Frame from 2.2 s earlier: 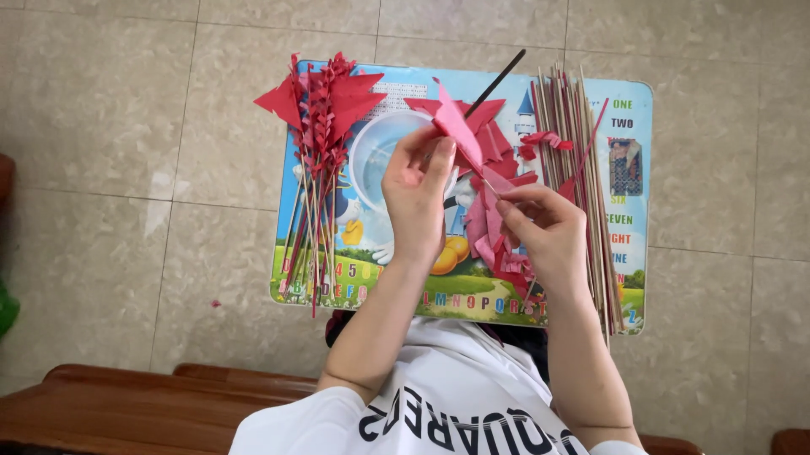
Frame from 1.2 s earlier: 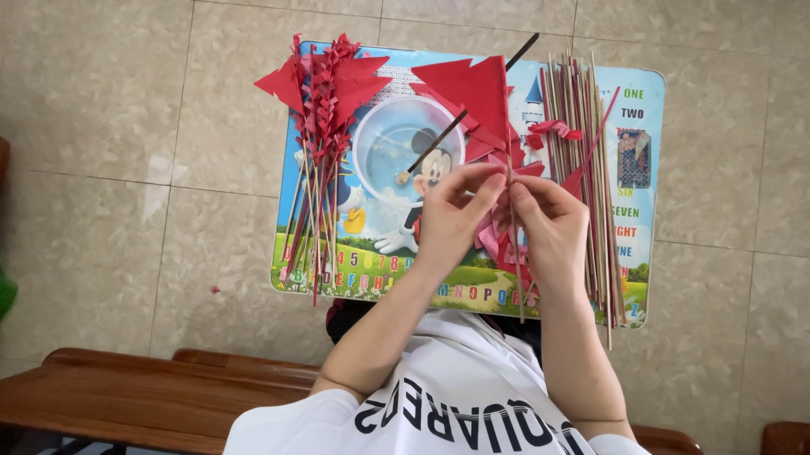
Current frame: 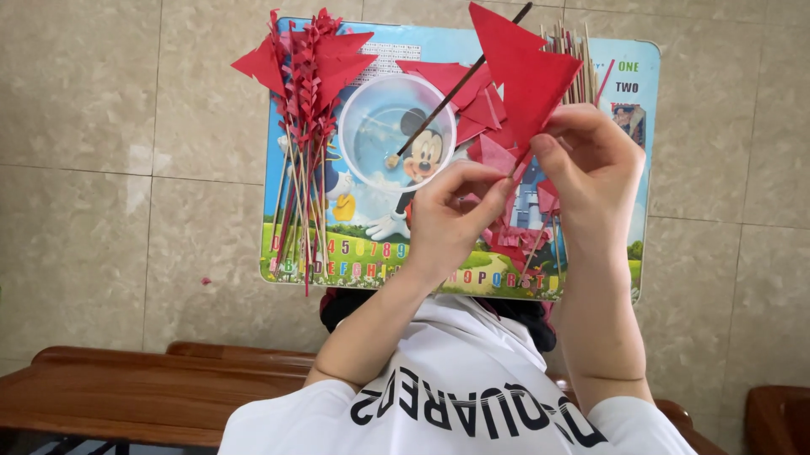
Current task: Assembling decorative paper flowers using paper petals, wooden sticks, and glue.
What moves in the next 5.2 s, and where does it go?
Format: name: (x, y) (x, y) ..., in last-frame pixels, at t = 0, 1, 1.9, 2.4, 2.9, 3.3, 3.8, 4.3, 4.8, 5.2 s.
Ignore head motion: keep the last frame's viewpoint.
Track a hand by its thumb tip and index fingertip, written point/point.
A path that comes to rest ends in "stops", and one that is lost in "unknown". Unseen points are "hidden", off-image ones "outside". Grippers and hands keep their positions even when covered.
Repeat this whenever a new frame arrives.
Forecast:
red paper flower on a stick: (529, 86) (333, 57) (328, 66) (331, 56) (334, 66) stops
thin red-sided wooden stick: (602, 88) (602, 88) (602, 88) (603, 145) (603, 193) (530, 187) (439, 159) (545, 141) (586, 167) (615, 178)
left hand: (505, 189)/(503, 182) (335, 140)/(335, 134) (317, 114)/(308, 114) (333, 126)/(316, 105) (526, 221)/(533, 196) (498, 221)/(505, 197) (419, 231)/(428, 220) (502, 232)/(509, 223) (536, 234)/(540, 227) (571, 228)/(571, 217)
right hand: (536, 139)/(547, 123) (641, 128)/(627, 122) (559, 189)/(574, 175) (560, 187)/(575, 167) (593, 196)/(592, 183) (520, 204)/(525, 186) (552, 133)/(554, 122) (611, 124)/(613, 126) (612, 125)/(616, 125) (659, 121)/(659, 122)

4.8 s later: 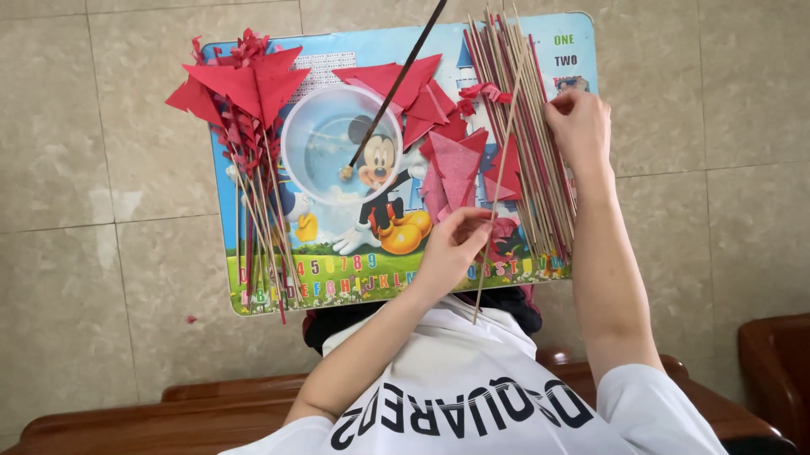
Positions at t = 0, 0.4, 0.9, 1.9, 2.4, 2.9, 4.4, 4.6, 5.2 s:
thin red-sided wooden stick: (500, 177) (527, 178) (533, 173) (547, 160) stops
thin wooden stem stick with a red side: hidden (595, 129) (556, 150) (347, 193) (331, 187) (308, 201) (329, 207) stops
dark-handled glue brush: (397, 83) (397, 83) (397, 83) (343, 100) (288, 130) (392, 100) (461, 144) (468, 104) (475, 89)
left hand: (488, 228)/(492, 219) (523, 216)/(522, 203) (530, 169)/(538, 157) (354, 215)/(356, 202) (332, 214)/(342, 211) (311, 214)/(322, 217) (329, 218)/(329, 225) stops
right hand: (549, 103)/(554, 102) (591, 95)/(592, 95) (588, 97)/(580, 94) (344, 69)/(356, 37) (329, 97)/(325, 88) (366, 112)/(374, 103) (444, 145)/(429, 142) (451, 105)/(438, 104) (436, 88)/(428, 96)

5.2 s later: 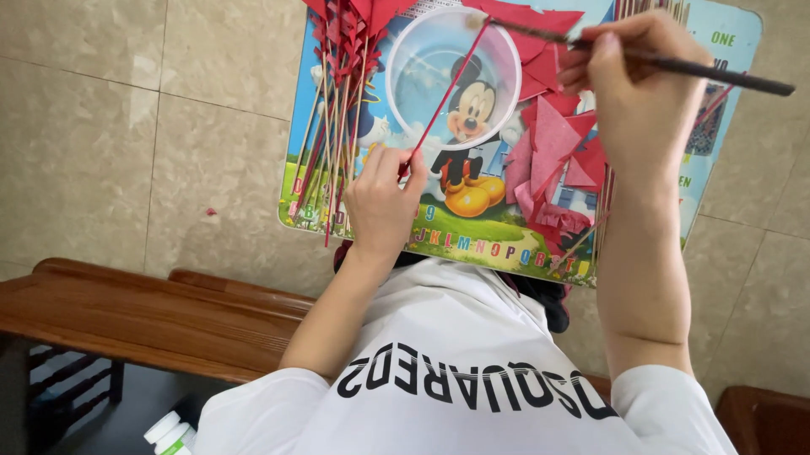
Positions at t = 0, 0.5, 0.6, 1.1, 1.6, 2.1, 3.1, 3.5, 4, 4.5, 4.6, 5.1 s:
thin wooden stem stick with a red side: (421, 142) (432, 137) (430, 140) (406, 134) (615, 148) (681, 217) (615, 217) (608, 219) (636, 193) (613, 194) (612, 194) (607, 190)
dark-handled glue brush: (630, 56) (531, 103) (552, 78) (601, 46) (543, 60) stops
pink-red triangular paper petal: (554, 136) (554, 136) (554, 136) (554, 136) (554, 136) (554, 136) (574, 150) (586, 174) (638, 101) (657, 100) stops
left hand: (419, 155)/(409, 160) (429, 154)/(420, 160) (429, 156)/(418, 163) (396, 172)/(393, 170) (547, 195)/(552, 192) (537, 142)/(555, 113) (585, 162)/(578, 147) (581, 176)/(582, 167) (606, 108)/(608, 98) (625, 97)/(631, 77) (626, 98)/(634, 70) (615, 101)/(628, 80)
right hand: (604, 36)/(592, 43) (503, 96)/(500, 100) (522, 75)/(518, 80) (577, 39)/(567, 39) (586, 166)/(568, 153) (697, 207)/(666, 209) (638, 201)/(610, 205) (630, 199)/(597, 203) (639, 202)/(608, 200) (611, 207)/(584, 204) (608, 206)/(582, 205) (604, 203)/(579, 202)

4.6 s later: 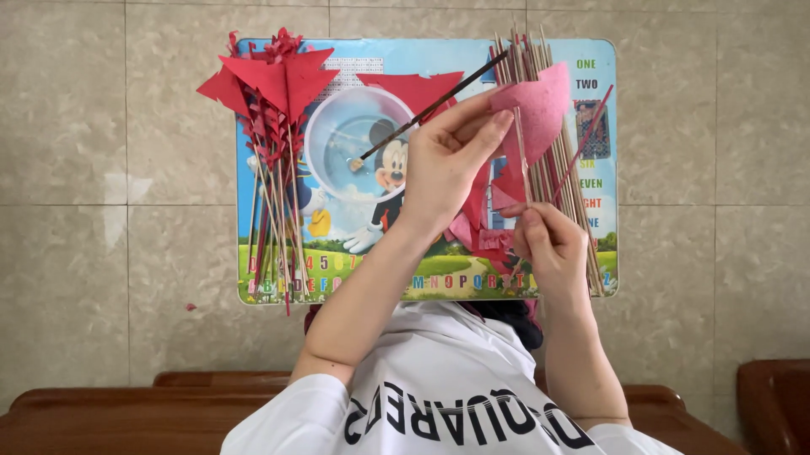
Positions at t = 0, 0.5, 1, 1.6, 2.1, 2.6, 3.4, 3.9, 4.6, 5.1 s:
thin wooden stem stick with a red side: (529, 200) (524, 197) (521, 197) (519, 197) (516, 197) (509, 180) (518, 187) (517, 196) (518, 193) (513, 186)
pink-red triangular paper petal: (534, 111) (535, 115) (535, 121) (535, 122) (535, 121) (530, 126) (527, 139) (530, 149) (528, 147) (532, 153)
left hand: (499, 122)/(504, 96) (492, 126)/(503, 104) (491, 131)/(502, 108) (492, 132)/(501, 109) (491, 129)/(500, 109) (487, 128)/(500, 110) (491, 146)/(504, 112) (493, 157)/(509, 140) (499, 163)/(497, 146) (498, 170)/(496, 154)
right hand: (528, 212)/(508, 215) (525, 210)/(504, 212) (522, 210)/(502, 214) (519, 208)/(498, 213) (516, 208)/(497, 213) (514, 190)/(519, 179) (524, 195)/(530, 196) (524, 203)/(526, 203) (500, 195)/(520, 169) (506, 184)/(521, 163)

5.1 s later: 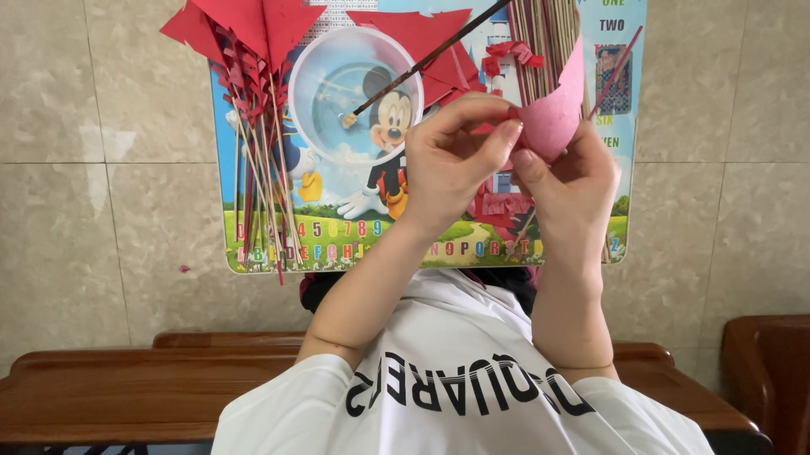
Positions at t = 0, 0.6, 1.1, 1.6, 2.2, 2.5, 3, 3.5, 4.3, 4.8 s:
thin wooden stem stick with a red side: (526, 150) (522, 153) (524, 157) (515, 134) (551, 168) (553, 176) (556, 175) (519, 135) (517, 142) (511, 137)
pink-red triangular paper petal: (552, 111) (522, 92) (530, 96) (545, 101) (559, 106) (559, 137) (566, 139) (565, 120) (565, 126) (523, 80)
left hand: (510, 131)/(509, 112) (476, 109)/(476, 94) (485, 113)/(480, 95) (497, 124)/(492, 108) (503, 128)/(501, 102) (494, 120)/(495, 105) (496, 126)/(504, 113) (508, 128)/(510, 114) (509, 135)/(509, 123) (490, 108)/(486, 90)
right hand: (519, 148)/(536, 122) (527, 157)/(538, 156) (520, 159)/(541, 154) (518, 136)/(531, 127) (525, 132)/(539, 133) (519, 135)/(532, 126) (532, 135)/(539, 122) (526, 137)/(537, 122) (523, 151)/(527, 132) (515, 143)/(519, 141)

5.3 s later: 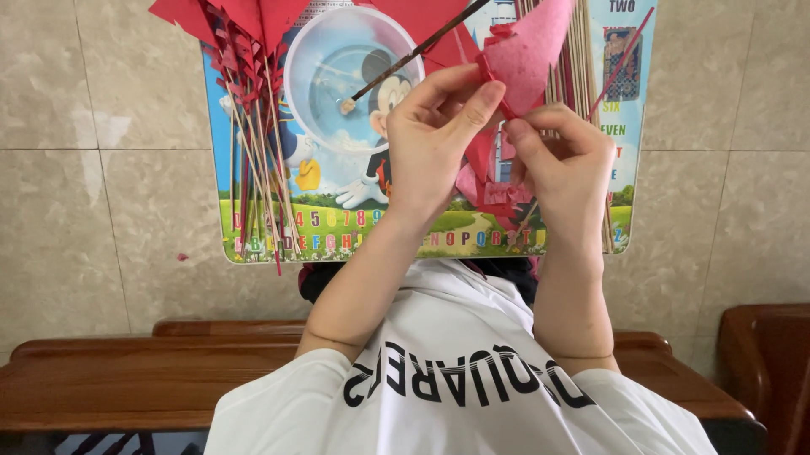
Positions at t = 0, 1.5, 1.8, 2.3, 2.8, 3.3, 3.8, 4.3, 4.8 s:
thin wooden stem stick with a red side: (511, 119) (482, 123) (473, 134) (469, 136) (478, 133) (372, 128) (230, 125) (242, 98) (245, 91)
pink-red triangular paper petal: (526, 58) (491, 53) (480, 61) (467, 68) (485, 55) (346, 29) outside outside outside
left hand: (492, 96)/(484, 68) (461, 97)/(452, 64) (450, 92)/(446, 72) (429, 86)/(435, 82) (461, 117)/(461, 84) (341, 123)/(325, 79) (167, 25)/(158, 4) (209, 5)/outside (208, 7)/outside
right hand: (514, 128)/(514, 129) (483, 132)/(482, 128) (478, 140)/(474, 136) (475, 145)/(472, 143) (484, 138)/(482, 140) (528, 144)/(517, 118) (604, 143)/(593, 125) (590, 149)/(586, 127) (585, 141)/(583, 121)

